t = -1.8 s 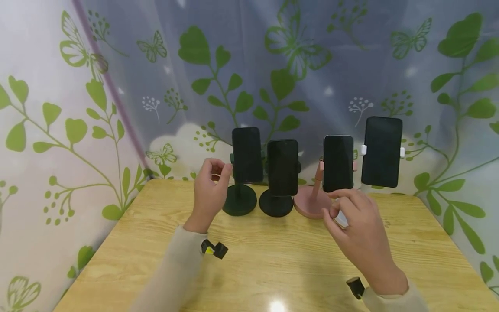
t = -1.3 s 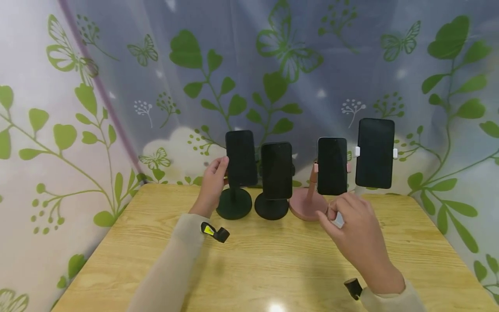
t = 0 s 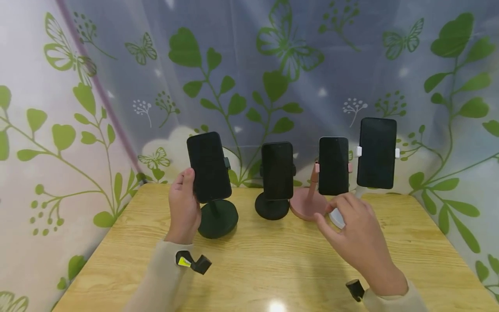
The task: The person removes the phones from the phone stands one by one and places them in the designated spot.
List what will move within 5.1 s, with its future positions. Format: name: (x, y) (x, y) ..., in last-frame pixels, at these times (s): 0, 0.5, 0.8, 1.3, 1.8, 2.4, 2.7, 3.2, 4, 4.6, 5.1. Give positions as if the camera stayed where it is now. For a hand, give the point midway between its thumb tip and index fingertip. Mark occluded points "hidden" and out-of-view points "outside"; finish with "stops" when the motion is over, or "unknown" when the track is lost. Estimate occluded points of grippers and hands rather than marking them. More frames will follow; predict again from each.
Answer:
dark green phone stand: (216, 211) (206, 236) (215, 256) (242, 276) (263, 278) (270, 275) (267, 275) (264, 271) (265, 269) (268, 261) (266, 260)
black smartphone: (209, 167) (204, 184) (218, 199) (260, 222) (288, 232) (290, 233) (289, 234) (290, 233) (291, 233) (296, 230) (295, 229)
left hand: (199, 168) (190, 182) (203, 193) (243, 212) (270, 219) (272, 220) (270, 219) (271, 219) (270, 228) (274, 231) (275, 228)
right hand: (319, 212) (318, 215) (317, 219) (310, 230) (316, 225) (321, 236) (319, 232) (311, 231) (304, 227) (313, 227) (311, 222)

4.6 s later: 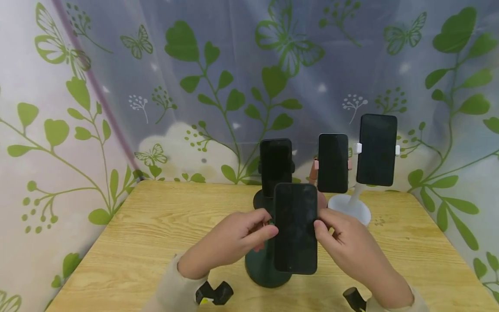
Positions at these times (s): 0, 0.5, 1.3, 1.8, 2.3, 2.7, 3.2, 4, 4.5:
right hand: (313, 224) (311, 220) (310, 228) (309, 213) (304, 218) (305, 219) (309, 220) (310, 192) (285, 181)

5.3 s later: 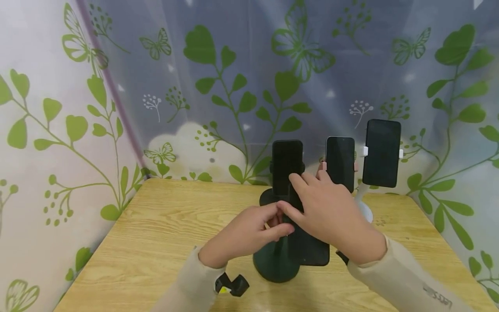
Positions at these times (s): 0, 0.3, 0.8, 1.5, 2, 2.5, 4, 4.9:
black smartphone: (307, 227) (307, 227) (308, 228) (309, 229) (309, 230) (311, 231) (313, 234) (316, 235)
right hand: (286, 192) (291, 196) (295, 195) (294, 195) (292, 195) (294, 198) (297, 199) (298, 200)

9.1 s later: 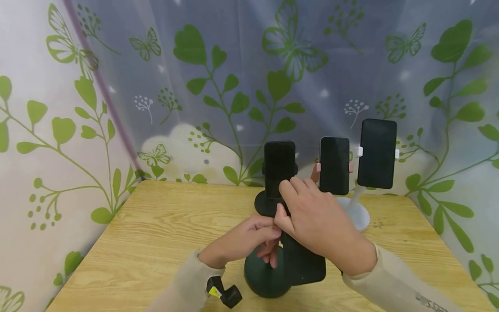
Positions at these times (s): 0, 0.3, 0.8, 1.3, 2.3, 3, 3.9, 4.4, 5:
dark green phone stand: (268, 269) (269, 265) (269, 263) (269, 262) (273, 257) stops
black smartphone: (302, 245) (302, 242) (303, 244) (300, 246) (352, 263) (396, 276) (396, 274) (389, 273) (388, 280)
left hand: (274, 236) (280, 233) (282, 230) (286, 230) (284, 235) stops
right hand: (286, 202) (286, 201) (283, 203) (279, 206) (353, 236) (385, 245) (371, 239) (359, 235) (355, 249)

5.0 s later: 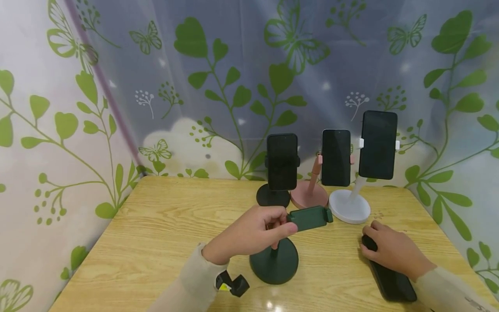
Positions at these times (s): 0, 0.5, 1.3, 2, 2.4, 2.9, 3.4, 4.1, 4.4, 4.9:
dark green phone stand: (276, 248) (276, 248) (276, 248) (276, 249) (276, 247) (275, 249) (278, 250) (272, 249) (249, 243) (211, 198)
black smartphone: (388, 270) (388, 272) (388, 273) (383, 288) hidden hidden hidden hidden hidden hidden
right hand: (356, 240) (356, 243) (352, 240) (326, 191) (314, 201) (327, 205) (339, 200) (350, 194) (353, 190) (346, 187)

